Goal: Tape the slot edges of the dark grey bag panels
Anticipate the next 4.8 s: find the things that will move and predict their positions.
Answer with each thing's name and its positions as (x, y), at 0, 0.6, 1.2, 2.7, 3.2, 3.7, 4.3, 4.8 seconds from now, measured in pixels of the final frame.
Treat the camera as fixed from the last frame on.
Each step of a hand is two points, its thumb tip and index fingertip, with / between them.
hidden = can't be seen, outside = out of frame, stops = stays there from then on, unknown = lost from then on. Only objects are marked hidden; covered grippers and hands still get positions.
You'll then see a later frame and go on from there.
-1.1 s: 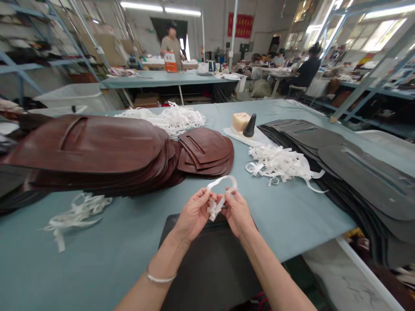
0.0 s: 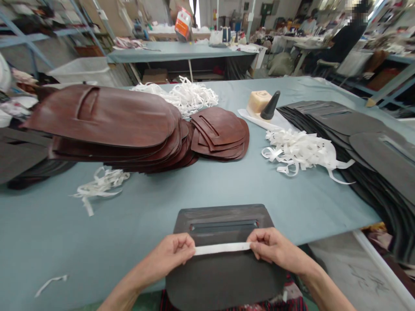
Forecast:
dark grey slotted bag panel: (225, 259) (225, 259) (225, 259) hidden hidden (239, 229) (230, 264) (220, 250)
white tape strip: (222, 248) (222, 214) (223, 212) hidden hidden (238, 213) (235, 214) (223, 211)
left hand: (195, 245)/(189, 254) (186, 214)/(183, 221) (189, 213)/(182, 223) unknown
right hand: (250, 242)/(256, 251) (257, 210)/(258, 217) (261, 211)/(260, 215) unknown

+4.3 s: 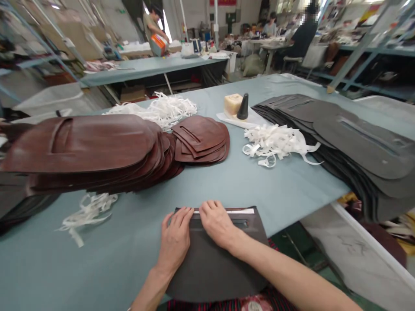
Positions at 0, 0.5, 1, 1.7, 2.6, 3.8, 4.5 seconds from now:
dark grey slotted bag panel: (215, 257) (210, 247) (190, 248) stops
white tape strip: (219, 212) (210, 212) (189, 208) stops
narrow white tape strip: hidden hidden hidden hidden (160, 212) (198, 231) (197, 224)
small bunch of white tape strips: (89, 212) (89, 212) (89, 212) (143, 228) (99, 230) stops
left hand: (186, 223)/(195, 211) (182, 223)/(191, 210) (86, 216)/(68, 212) (113, 252)/(124, 241) (155, 207)/(161, 206) (174, 239)/(177, 243) (164, 233)/(166, 239)
right hand: (208, 215)/(206, 213) (250, 219)/(241, 211) (222, 195)/(217, 197) (129, 217)/(134, 219) (161, 206)/(165, 201) (221, 222)/(223, 228) (224, 216)/(228, 221)

